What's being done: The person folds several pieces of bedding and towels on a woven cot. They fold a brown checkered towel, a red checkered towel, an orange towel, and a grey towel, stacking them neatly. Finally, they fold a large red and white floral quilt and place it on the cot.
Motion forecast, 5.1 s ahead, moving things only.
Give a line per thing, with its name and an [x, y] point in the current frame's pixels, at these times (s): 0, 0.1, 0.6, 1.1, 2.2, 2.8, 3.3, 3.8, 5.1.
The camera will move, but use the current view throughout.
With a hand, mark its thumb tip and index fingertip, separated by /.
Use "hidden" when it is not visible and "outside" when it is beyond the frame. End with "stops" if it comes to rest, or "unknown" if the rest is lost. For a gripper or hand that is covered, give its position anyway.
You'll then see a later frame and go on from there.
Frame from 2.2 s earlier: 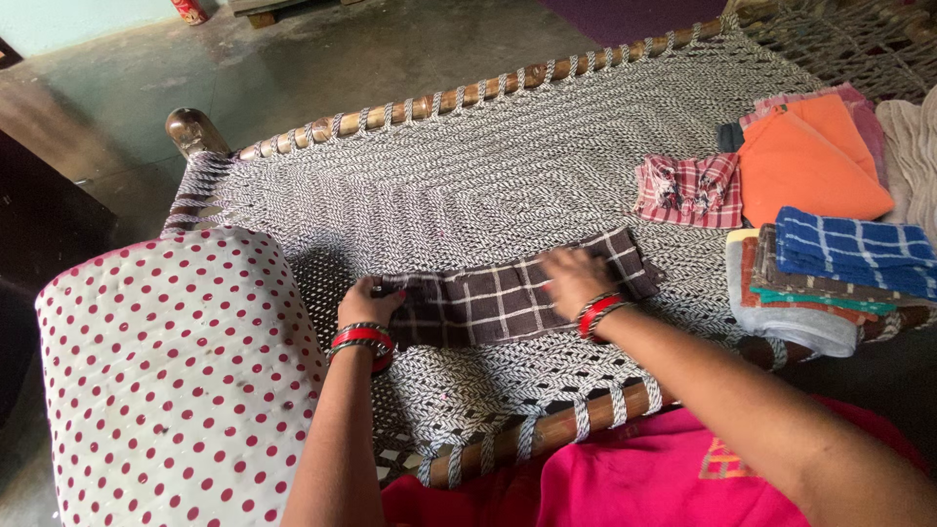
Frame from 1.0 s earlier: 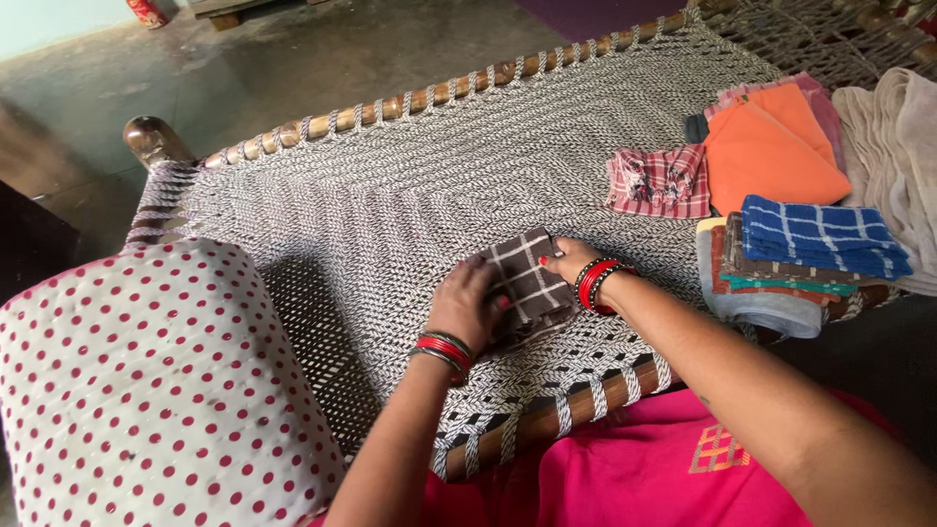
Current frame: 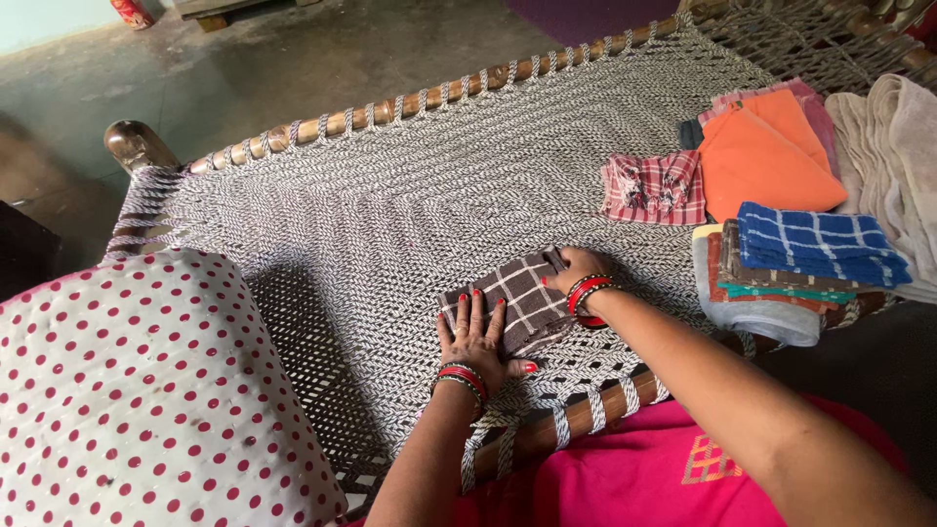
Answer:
brown checkered towel: [515, 300] [515, 295] [486, 294] [447, 264] [447, 253] [441, 259] [424, 260] [425, 332] [783, 238]
left hand: [538, 366]/[500, 298] [539, 359]/[497, 295] [477, 291]/[466, 278] [428, 244]/[427, 236] [411, 263]/[391, 235] [385, 222]/[368, 211] [367, 228]/[382, 232] [465, 296]/[481, 288] [496, 271]/[501, 249]
right hand: [544, 281]/[552, 268] [542, 272]/[548, 258] [507, 244]/[481, 210] [477, 254]/[482, 198] [494, 247]/[486, 218] [479, 207]/[492, 191] [447, 256]/[466, 229] [413, 406]/[404, 368] [830, 217]/[886, 217]

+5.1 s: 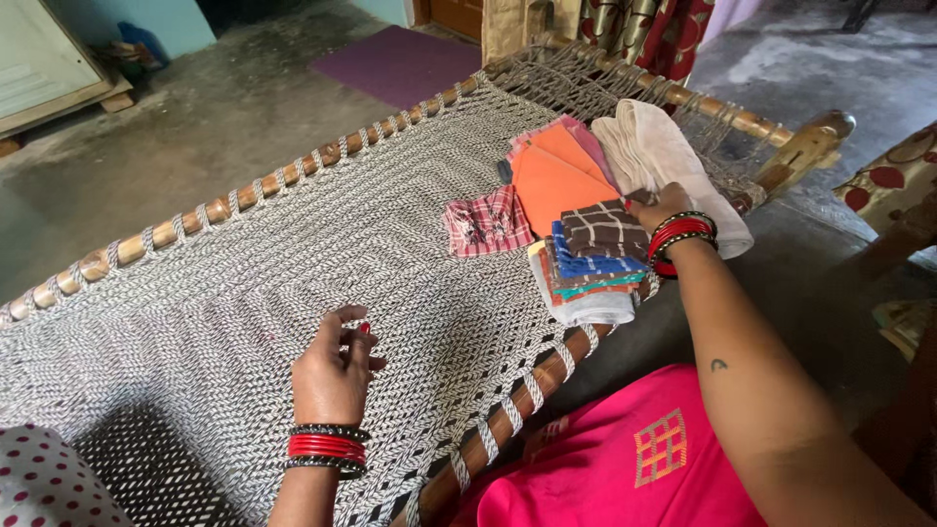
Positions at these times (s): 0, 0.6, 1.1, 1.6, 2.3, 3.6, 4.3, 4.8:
brown checkered towel: [603, 231] [623, 233] stops
red checkered towel: [488, 222] [488, 222] [488, 222] [488, 222] [456, 232] [259, 445] [334, 414] [262, 409]
left hand: [363, 335]/[364, 313] [355, 337]/[360, 320] [335, 343]/[341, 325] [287, 355]/[293, 339] [284, 362]/[287, 346] [241, 359]/[249, 358] [327, 371]/[304, 366] [113, 407]/[86, 396]
right hand: [626, 207]/[661, 197] [555, 239]/[568, 215] [556, 258]/[560, 239] [542, 228]/[560, 209] [462, 210]/[460, 198] [310, 401]/[272, 358] [321, 269]/[300, 265] [439, 145]/[435, 142]

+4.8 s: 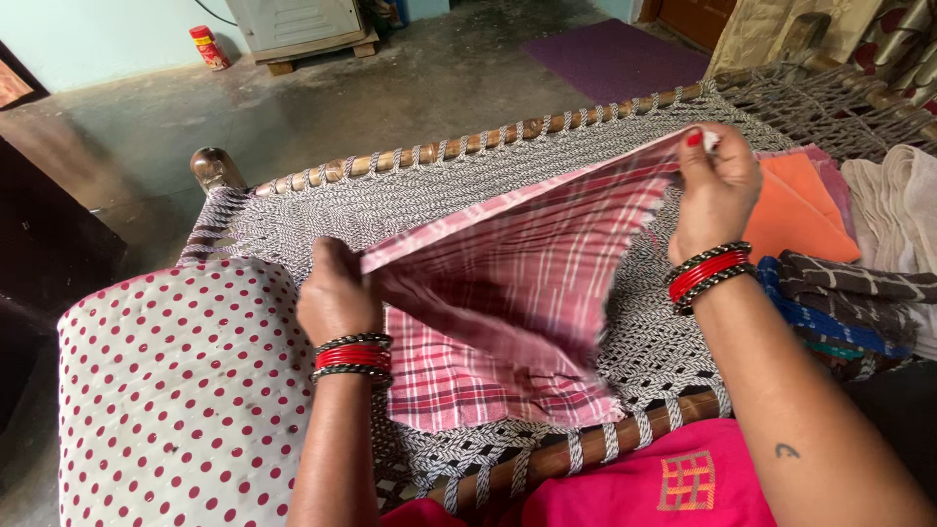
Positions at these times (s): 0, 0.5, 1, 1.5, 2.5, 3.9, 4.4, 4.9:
red checkered towel: [505, 300] [506, 320] [501, 346] [502, 345] [397, 308] [496, 238] [492, 263] [511, 247]
left hand: [352, 267]/[342, 252] [252, 299]/[248, 283] [366, 289]/[363, 290] [376, 306]/[358, 316] [293, 244]/[308, 212] [238, 289]/[230, 275] [324, 246]/[327, 220] [485, 269]/[474, 224]
right hand: [690, 133]/[690, 129] [810, 158]/[793, 159] [569, 344]/[577, 297] [578, 289]/[589, 279] [502, 403]/[516, 408] [737, 183]/[730, 175] [622, 223]/[605, 220] [518, 271]/[498, 252]

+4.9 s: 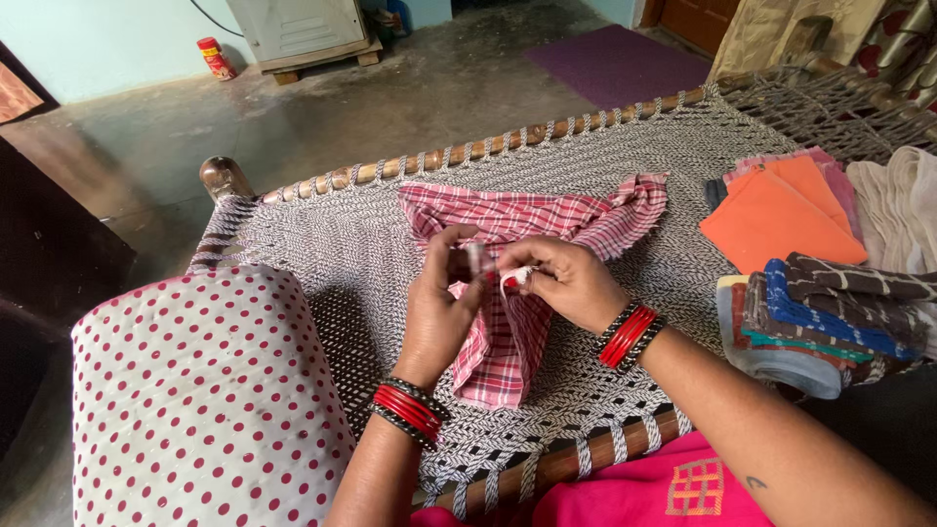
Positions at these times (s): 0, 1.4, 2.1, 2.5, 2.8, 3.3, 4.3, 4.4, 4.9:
red checkered towel: [512, 256] [509, 262] [517, 240] [507, 242] [498, 240] [506, 222] [507, 244] [495, 257] [494, 104]
left hand: [485, 279]/[475, 233] [443, 269]/[451, 248] [362, 290]/[357, 280] [354, 268]/[357, 263] [329, 264]/[317, 262] [323, 236]/[320, 230] outside outside [231, 142]/[257, 156]
right hand: [519, 281]/[499, 261] [526, 247]/[522, 241] [642, 176]/[648, 173] [636, 182]/[641, 175] [616, 187]/[623, 183] [633, 149]/[640, 136] outside outside [704, 39]/[740, 35]

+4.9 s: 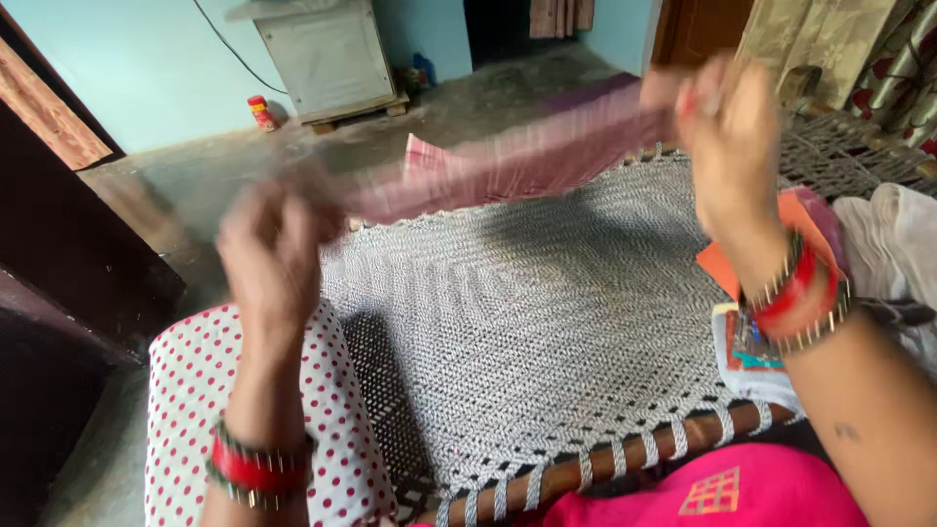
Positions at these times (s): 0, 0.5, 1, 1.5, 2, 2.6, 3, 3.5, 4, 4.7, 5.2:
red checkered towel: [505, 164] [531, 368] [524, 335] [523, 331] [519, 335] [523, 321] [518, 323] [523, 319] [526, 323] [518, 309] [518, 317]
left hand: [294, 199]/[312, 209] [413, 474]/[422, 482] [408, 295]/[417, 300] [424, 275]/[413, 269] [493, 304]/[481, 282] [436, 353]/[420, 364] [452, 384]/[452, 383] [458, 376]/[460, 356] [496, 302]/[475, 277] [510, 361]/[503, 321] [479, 401]/[477, 368]
right hand: [681, 106]/[710, 103] [705, 417]/[694, 412] [608, 248]/[610, 247] [576, 231]/[577, 227] [514, 301]/[507, 277] [516, 337]/[501, 308] [507, 367]/[489, 334] [508, 374]/[493, 356] [497, 293]/[486, 275] [527, 344]/[511, 315] [598, 374]/[589, 337]

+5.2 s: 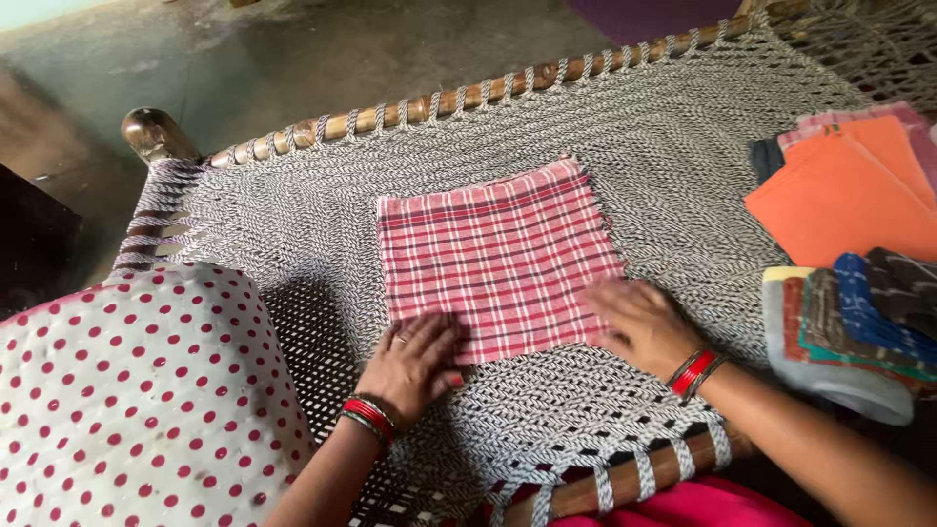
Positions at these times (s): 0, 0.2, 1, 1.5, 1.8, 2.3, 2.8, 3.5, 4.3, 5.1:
red checkered towel: [501, 263] [500, 268] [501, 308] [500, 293] [495, 291] [499, 292] [496, 295] [501, 297] [542, 271] [573, 268]
left hand: [452, 367]/[450, 325] [427, 371]/[446, 333] [405, 361]/[400, 358] [393, 279]/[377, 285] [404, 286]/[409, 248] [460, 287]/[428, 256] [424, 306]/[374, 268] [408, 303]/[386, 298] [492, 269]/[477, 218] [578, 299]/[553, 245]
right hand: [595, 333]/[586, 289] [587, 357]/[581, 318] [620, 315]/[612, 305] [585, 232]/[598, 232] [550, 236]/[552, 208] [526, 271]/[530, 234] [573, 250]/[578, 208] [491, 291]/[495, 231] [542, 274]/[532, 255] [620, 265]/[625, 234]

